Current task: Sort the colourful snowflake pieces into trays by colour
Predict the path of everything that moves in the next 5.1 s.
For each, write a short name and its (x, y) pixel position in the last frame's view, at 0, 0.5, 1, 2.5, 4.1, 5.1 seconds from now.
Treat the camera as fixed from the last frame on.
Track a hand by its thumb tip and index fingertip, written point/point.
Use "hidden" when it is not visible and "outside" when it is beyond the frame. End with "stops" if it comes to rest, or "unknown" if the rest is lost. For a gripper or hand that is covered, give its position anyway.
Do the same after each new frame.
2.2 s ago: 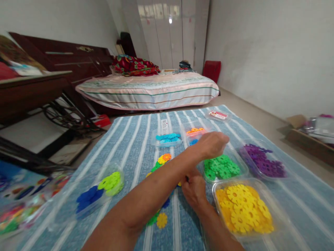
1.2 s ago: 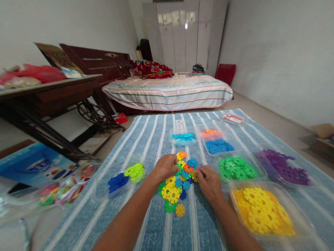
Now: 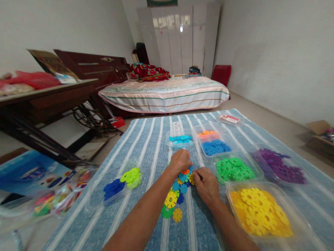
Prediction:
green snowflake piece: hidden hidden hidden hidden (173, 165) (220, 174)
left hand: (191, 164)/(189, 162) (181, 142)/(181, 143) (175, 164)/(176, 163) (176, 163)/(175, 164) (176, 159)/(176, 158) (213, 169)/(213, 169)

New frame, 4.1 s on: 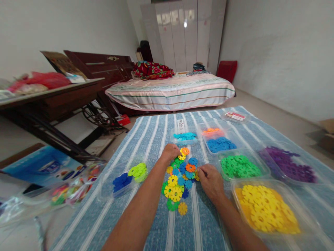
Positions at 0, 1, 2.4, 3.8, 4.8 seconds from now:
orange snowflake piece: (185, 151) (185, 151) (200, 134) hidden hidden
orange snowflake piece: (190, 168) (190, 168) (190, 168) (188, 157) hidden
green snowflake piece: (177, 160) (224, 170) hidden hidden hidden
left hand: (180, 155)/(180, 154) (217, 165)/(218, 165) (197, 134)/(197, 133) (190, 154)/(186, 157) (194, 164)/(193, 159)

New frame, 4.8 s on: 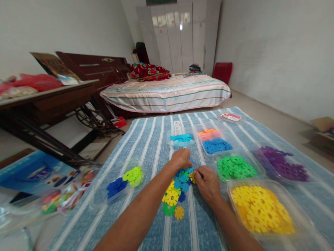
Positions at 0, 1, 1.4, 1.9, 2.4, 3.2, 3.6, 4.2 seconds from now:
light blue snowflake piece: hidden (188, 163) (187, 160) (182, 140) hidden hidden hidden hidden
blue snowflake piece: hidden hidden hidden (180, 170) (180, 170) (180, 170) (181, 171) (185, 158)
left hand: (190, 166)/(190, 162) (187, 164)/(185, 163) (187, 163)/(185, 162) (180, 141)/(179, 142) (177, 172)/(180, 169) (178, 181)/(180, 172) (178, 175)/(177, 172) (187, 156)/(184, 157)

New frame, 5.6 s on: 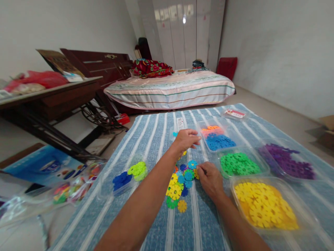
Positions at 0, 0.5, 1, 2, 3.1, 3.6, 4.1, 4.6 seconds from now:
dark blue snowflake piece: (183, 167) (183, 167) (183, 166) (130, 173) hidden hidden hidden hidden
blue snowflake piece: hidden hidden (189, 176) (189, 176) (189, 176) (190, 174) (202, 155) (205, 151)
left hand: (198, 141)/(198, 137) (180, 170)/(182, 170) (181, 166)/(181, 166) (130, 173)/(130, 175) (187, 180)/(187, 178) (189, 178)/(186, 177) (201, 155)/(202, 153) (201, 151)/(205, 149)

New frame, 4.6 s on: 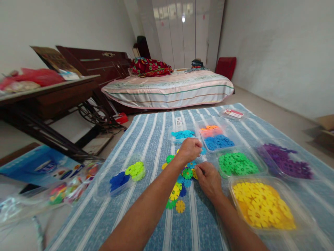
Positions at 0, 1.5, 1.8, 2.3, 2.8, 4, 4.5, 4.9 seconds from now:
green snowflake piece: (170, 159) (172, 159) (171, 159) (207, 155) hidden hidden hidden hidden
green snowflake piece: hidden hidden hidden hidden hidden (181, 161) (216, 161) hidden
left hand: (200, 151)/(203, 149) (171, 163)/(170, 160) (170, 162)/(169, 157) (204, 154)/(204, 151) (173, 166)/(172, 163) (182, 157)/(180, 157) (215, 157)/(215, 156) (180, 151)/(181, 151)

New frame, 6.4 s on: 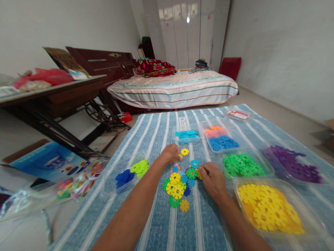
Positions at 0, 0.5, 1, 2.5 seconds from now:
left hand: (180, 161)/(178, 157) (180, 158)/(180, 157) (216, 165)/(214, 164) (216, 159)/(216, 158)

